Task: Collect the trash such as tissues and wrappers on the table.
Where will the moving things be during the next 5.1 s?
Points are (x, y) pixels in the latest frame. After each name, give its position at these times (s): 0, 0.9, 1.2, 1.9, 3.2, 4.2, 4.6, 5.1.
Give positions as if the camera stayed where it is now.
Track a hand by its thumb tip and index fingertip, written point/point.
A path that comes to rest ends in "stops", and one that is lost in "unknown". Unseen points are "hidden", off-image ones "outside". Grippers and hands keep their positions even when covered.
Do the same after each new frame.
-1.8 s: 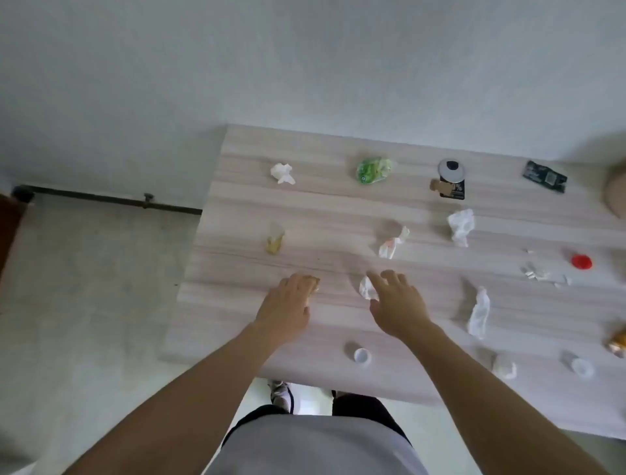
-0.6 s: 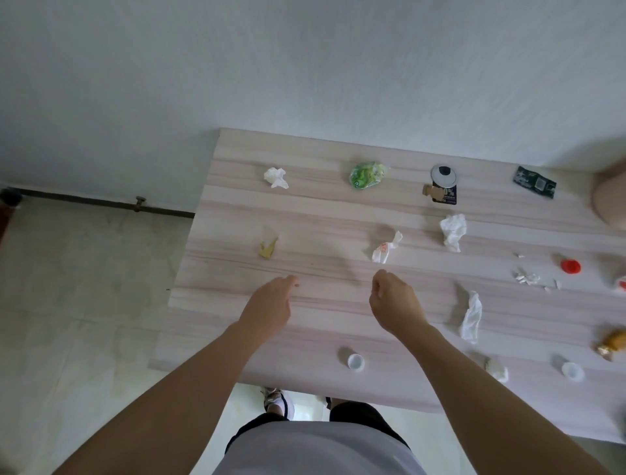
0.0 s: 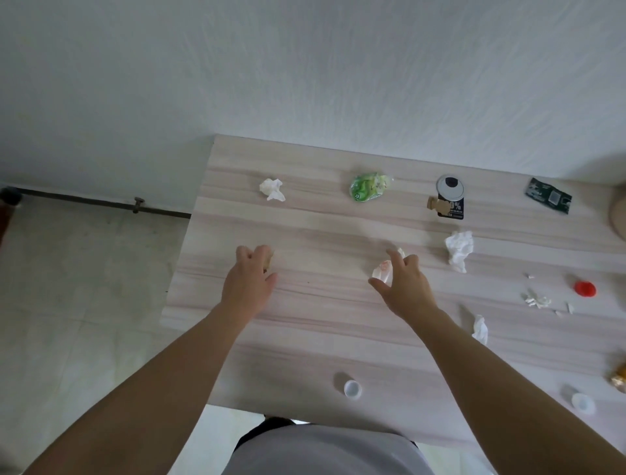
white and orange wrapper: (385, 268) (384, 269) (370, 276) hidden hidden hidden hidden hidden
small crumpled white tissue: (272, 189) (272, 189) (272, 189) (272, 189) (266, 199) (249, 242) (299, 295) (525, 467)
light green plastic wrapper: (370, 186) (370, 186) (370, 186) (370, 186) (352, 203) (355, 309) (436, 425) outside
left hand: (274, 276)/(266, 255) (272, 279)/(268, 282) (258, 278)/(270, 266) (266, 235)/(262, 210) (262, 198)/(259, 197) (239, 253)/(234, 250) (289, 332)/(282, 326) outside
right hand: (371, 279)/(387, 252) (380, 269)/(388, 278) (373, 276)/(372, 275) (352, 230)/(369, 213) (351, 203)/(357, 205) (355, 319)/(362, 319) (438, 437)/(450, 442) outside

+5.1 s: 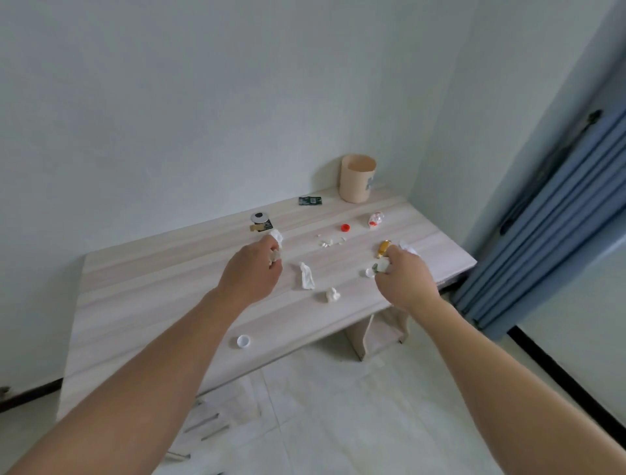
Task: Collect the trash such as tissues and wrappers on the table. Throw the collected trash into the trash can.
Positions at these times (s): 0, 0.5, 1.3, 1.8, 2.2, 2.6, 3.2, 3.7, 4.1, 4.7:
small crumpled white tissue: (275, 255) (336, 225) (350, 178) (350, 169) (350, 165) (359, 183) (359, 183) (359, 183) hidden hidden
light green plastic wrapper: (380, 265) (443, 233) (431, 168) (413, 149) (406, 147) (406, 152) (397, 144) (370, 141) (355, 165) hidden
left hand: (277, 256)/(275, 253) (343, 220)/(345, 219) (361, 167)/(363, 164) (367, 153)/(368, 149) (365, 146)/(367, 142) (368, 153)/(363, 146) (354, 141)/(344, 135) (329, 144)/(319, 139) (311, 153)/(301, 147) (314, 152)/(305, 148)
right hand: (386, 271)/(387, 267) (453, 238)/(448, 232) (435, 169)/(436, 169) (415, 151)/(418, 148) (408, 150)/(412, 145) (409, 153)/(409, 151) (398, 145)/(399, 144) (368, 141)/(372, 141) (355, 157)/(351, 150) (358, 138)/(355, 132)

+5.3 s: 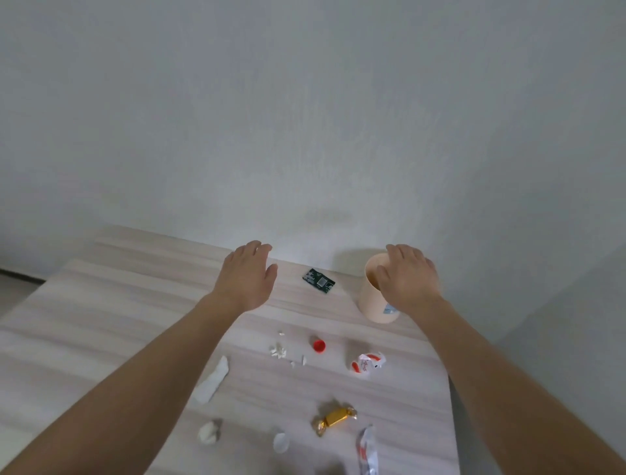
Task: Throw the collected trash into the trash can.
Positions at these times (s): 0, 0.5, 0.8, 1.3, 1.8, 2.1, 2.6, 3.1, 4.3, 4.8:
left hand: (271, 264)/(267, 248) (183, 295)/(183, 277) (153, 307)/(156, 286) (206, 279)/(208, 267) (238, 275)/(235, 271) (245, 283)/(240, 273) (245, 283)/(237, 277) (241, 278)/(238, 278) (242, 317)/(246, 298) (234, 316)/(231, 315)
right hand: (383, 264)/(390, 250) (321, 309)/(335, 296) (277, 324)/(292, 313) (296, 290)/(307, 280) (311, 277)/(317, 274) (310, 280)/(316, 274) (311, 280)/(315, 282) (307, 282)/(310, 287) (308, 328)/(324, 323) (312, 340)/(321, 339)

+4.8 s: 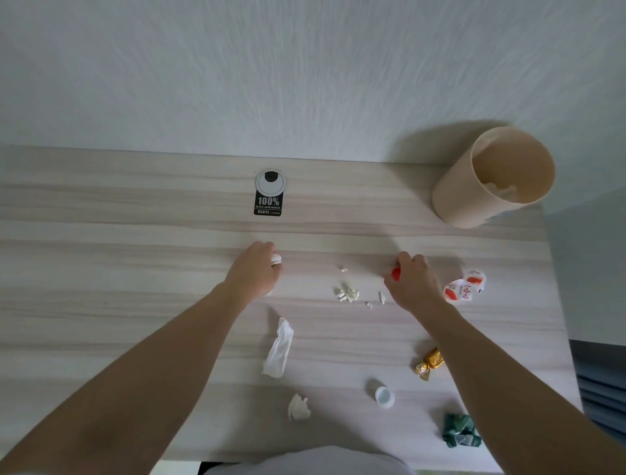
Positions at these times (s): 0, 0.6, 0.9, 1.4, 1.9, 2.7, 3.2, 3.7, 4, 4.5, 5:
large crumpled white tissue: (276, 260) (253, 249) (186, 274) (122, 352) (153, 388) (151, 370) (209, 322) (362, 305) (433, 281) (487, 195) (522, 144)
red bottle cap: (396, 273) (408, 283) (368, 309) hidden hidden hidden (341, 379) (531, 393) outside hidden hidden
long folded white tissue: (279, 348) (279, 348) (279, 348) (279, 348) (273, 353) (274, 383) (385, 380) (570, 375) outside outside outside
left hand: (274, 261)/(269, 262) (260, 259)/(250, 266) (187, 284)/(163, 308) (117, 388)/(103, 358) (147, 420)/(138, 392) (146, 406)/(120, 416) (207, 392)/(182, 383) (429, 403)/(394, 385) (541, 390)/(502, 362) (579, 252)/(568, 238) (624, 170)/outside
right hand: (390, 272)/(398, 267) (404, 282)/(408, 292) (365, 311)/(365, 302) (270, 370)/(278, 329) (263, 368)/(268, 325) (269, 368)/(275, 368) (336, 386)/(331, 354) (584, 402)/(569, 362) outside outside outside

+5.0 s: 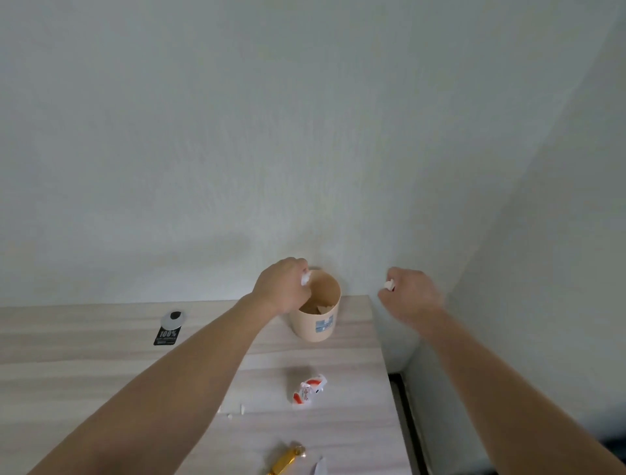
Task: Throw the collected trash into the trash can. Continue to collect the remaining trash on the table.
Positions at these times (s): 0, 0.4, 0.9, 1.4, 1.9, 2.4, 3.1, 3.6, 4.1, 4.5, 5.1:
large crumpled white tissue: (306, 278) (316, 272) (318, 308) (318, 308) (318, 308) hidden hidden hidden hidden hidden hidden
long folded white tissue: (389, 285) (397, 270) (392, 270) (388, 267) (323, 272) (302, 281) hidden hidden hidden hidden hidden
left hand: (300, 286)/(303, 281) (321, 269)/(322, 263) (331, 279)/(327, 258) (308, 263)/(303, 244) (230, 268)/(227, 250) (191, 279)/(188, 262) (200, 275)/(196, 257) (210, 284)/(206, 262) (177, 313)/(175, 284) (143, 358)/(148, 324) outside/(186, 439)
right hand: (387, 286)/(387, 280) (393, 275)/(396, 275) (390, 275)/(395, 277) (386, 270)/(389, 272) (320, 272)/(326, 275) (299, 281)/(305, 270) (305, 269)/(313, 244) (319, 270)/(328, 244) (311, 293)/(323, 262) (290, 363)/(308, 324) outside/(362, 433)

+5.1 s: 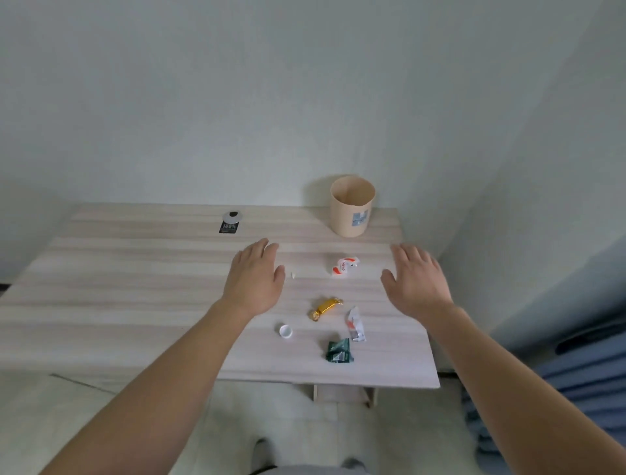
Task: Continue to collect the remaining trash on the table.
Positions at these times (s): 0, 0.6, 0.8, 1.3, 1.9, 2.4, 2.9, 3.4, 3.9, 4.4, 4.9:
crumpled dark green wrapper: (339, 351) (339, 351) (339, 351) (330, 350) (327, 349) (341, 336) (360, 332) (361, 325) (357, 319) (345, 319) (331, 319)
gold candy wrapper: (327, 308) (327, 308) (327, 308) (327, 308) (327, 308) (327, 308) (327, 308) (332, 308) (324, 306) (299, 311) (259, 319)
long silvery white wrapper: (355, 324) (355, 324) (355, 324) (355, 324) (355, 324) (355, 324) (355, 324) (354, 322) (348, 323) (342, 323) hidden
left hand: (279, 267)/(274, 247) (274, 330)/(271, 311) (277, 330)/(277, 317) (285, 344)/(289, 331) (281, 330)/(280, 333) (291, 317)/(286, 322) (310, 313)/(316, 300) (336, 306)/(329, 299) (323, 303)/(319, 299) (301, 305)/(296, 307) (260, 315)/(255, 309)
right hand: (387, 270)/(395, 249) (352, 329)/(353, 312) (338, 348)/(341, 334) (330, 359)/(333, 344) (327, 355)/(333, 354) (339, 333)/(344, 343) (353, 330)/(356, 314) (352, 322)/(354, 317) (353, 317)/(357, 324) (345, 320)/(342, 318) (326, 316)/(325, 310)

